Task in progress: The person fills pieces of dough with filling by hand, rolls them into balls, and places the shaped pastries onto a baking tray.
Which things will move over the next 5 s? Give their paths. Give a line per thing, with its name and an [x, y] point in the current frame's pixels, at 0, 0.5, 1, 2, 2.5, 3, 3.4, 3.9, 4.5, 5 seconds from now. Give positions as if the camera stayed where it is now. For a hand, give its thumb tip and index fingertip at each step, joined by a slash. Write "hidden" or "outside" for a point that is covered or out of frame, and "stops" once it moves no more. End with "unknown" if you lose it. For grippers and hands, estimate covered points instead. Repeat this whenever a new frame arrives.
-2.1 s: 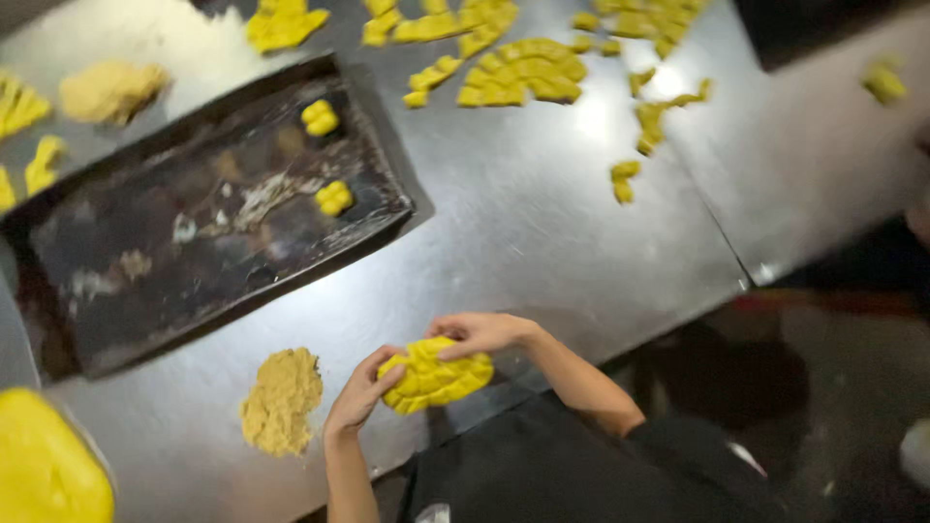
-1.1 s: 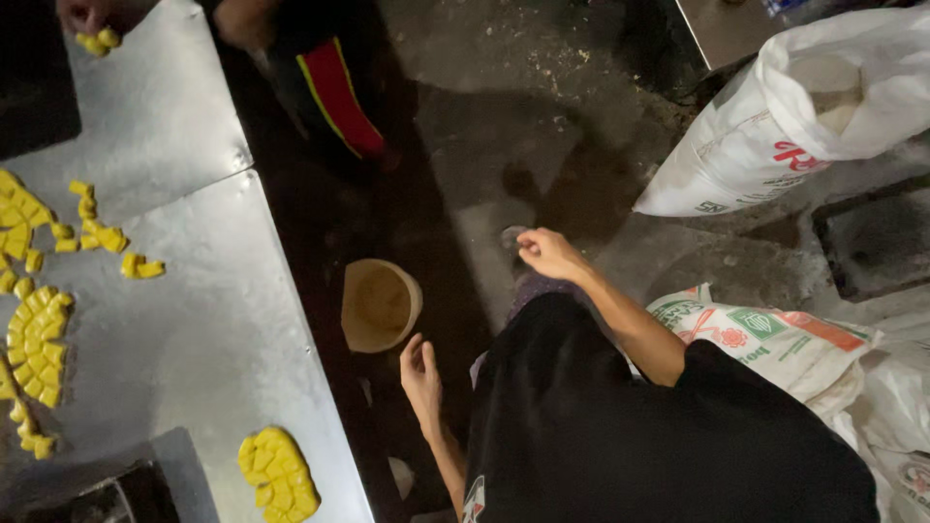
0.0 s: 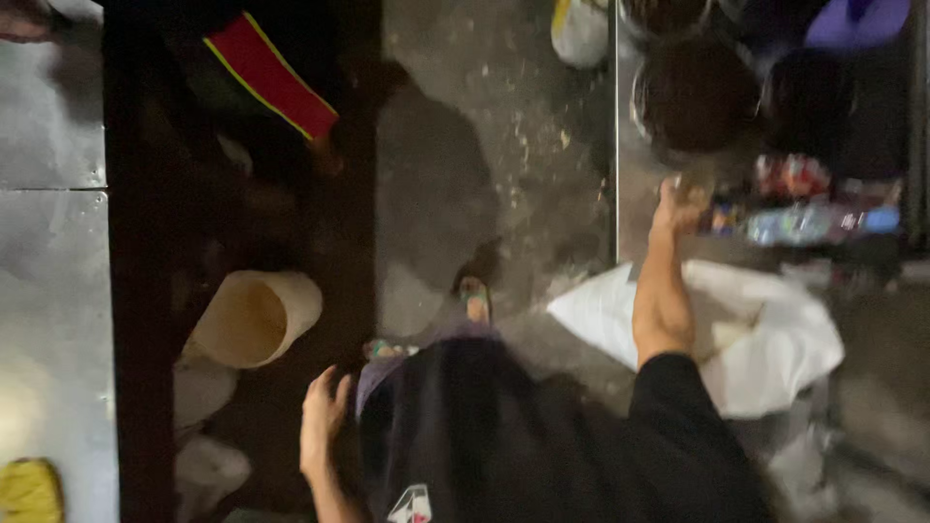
patterned drinking glass: [690, 198] [638, 215] [815, 392] outside outside [638, 195] [678, 188] [660, 259] hidden hidden
left hand: [344, 377]/[331, 367] [412, 329]/[402, 316] [427, 321]/[415, 314] [428, 312]/[419, 307] [444, 317]/[438, 314] [448, 310]/[443, 306] [422, 357]/[420, 356] [338, 384]/[338, 383] [298, 434]/[288, 425] outside
right hand: [670, 168]/[711, 178] [613, 222]/[661, 204] [653, 409]/[753, 281] [834, 512]/outside [843, 492]/[918, 428] [598, 217]/[645, 169] [654, 180]/[691, 178] [598, 223]/[622, 230] [331, 336]/[325, 326] [211, 420]/[203, 411]

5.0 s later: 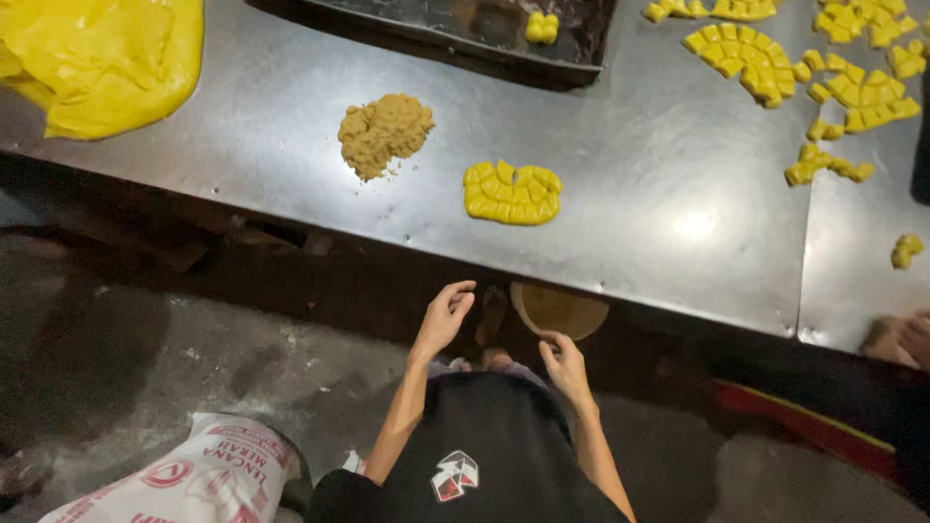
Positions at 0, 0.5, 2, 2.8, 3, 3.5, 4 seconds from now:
scored yellow dough slab: [511, 193] [516, 184] [511, 119] stops
small yellow dough piece: hidden hidden [458, 195] [419, 213] [387, 190] [363, 140] [410, 120]
left hand: [471, 297]/[473, 285] [492, 171]/[483, 141] [453, 206]/[447, 198] [430, 219]/[426, 218] [393, 197]/[392, 197] [369, 151]/[370, 152] [408, 130]/[416, 128]
right hand: [543, 344]/[545, 334] [535, 174]/[541, 149] [488, 182]/[475, 158] [446, 180]/[438, 164] [411, 126]/[392, 111] [411, 122]/[412, 121] [423, 111]/[416, 92]

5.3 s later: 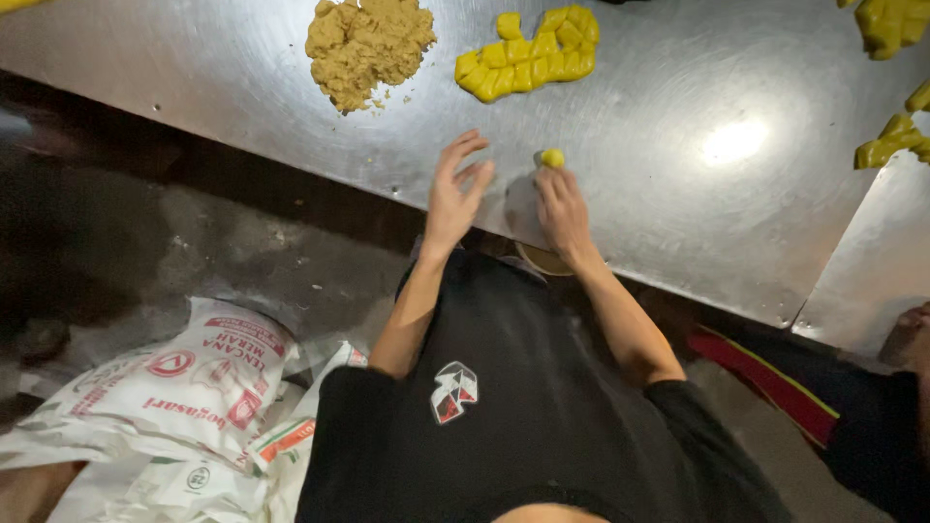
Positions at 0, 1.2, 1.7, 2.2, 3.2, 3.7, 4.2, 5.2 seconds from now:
small yellow dough piece: [552, 158] hidden [590, 171] [584, 141] stops
small yellow dough piece: hidden [458, 147] [451, 188] [472, 170] [398, 53] [444, 69] [505, 171] hidden
left hand: [489, 173]/[478, 145] [461, 156]/[456, 143] [446, 193]/[442, 180] [467, 176]/[463, 153] [398, 67]/[404, 68] [437, 84]/[445, 75] [502, 181]/[507, 154] [499, 115]/[493, 94]
right hand: [541, 191]/[538, 173] [591, 150]/[595, 148] [574, 174]/[605, 158] [499, 173]/[494, 149] [446, 32]/[437, 29] [453, 94]/[455, 55] [517, 192]/[517, 174] [549, 195]/[551, 188]

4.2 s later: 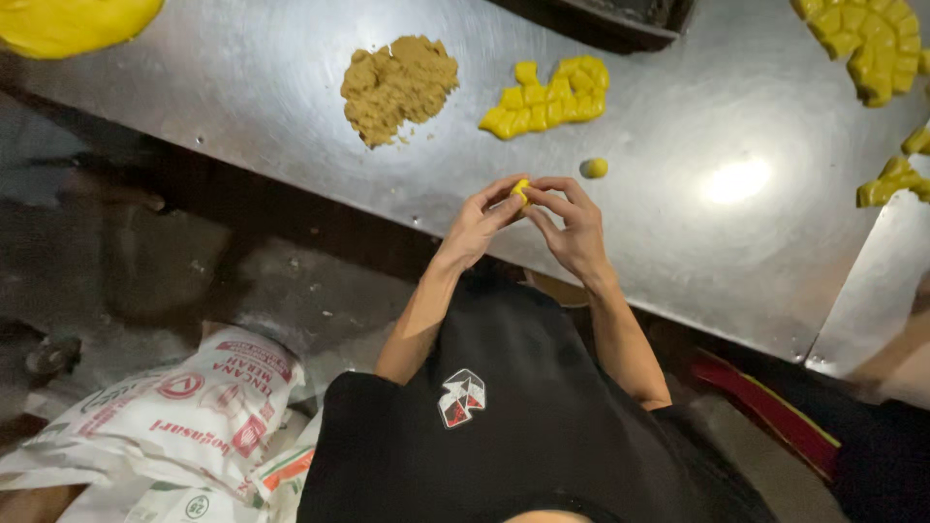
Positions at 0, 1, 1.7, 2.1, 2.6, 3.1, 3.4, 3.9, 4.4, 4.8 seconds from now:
small yellow dough piece: [520, 192] hidden hidden hidden [597, 169] stops
small yellow dough piece: hidden [516, 123] [466, 169] [425, 219] [461, 212] [444, 162] [378, 137] [427, 83] [481, 119] [499, 169]
left hand: [517, 201]/[521, 176] [513, 140]/[507, 121] [470, 170]/[462, 165] [427, 230]/[418, 221] [458, 225]/[452, 203] [444, 172]/[443, 165] [380, 144]/[377, 138] [419, 95]/[420, 90] [478, 125]/[487, 116] [491, 176]/[500, 157]
right hand: [531, 212]/[532, 194] [562, 216]/[563, 209] [580, 221]/[586, 213] [608, 210]/[615, 206] [590, 172]/[607, 151] [456, 140]/[453, 122] [438, 55]/[420, 41] [455, 66]/[447, 57] [489, 131]/[487, 106] [506, 187]/[506, 167]

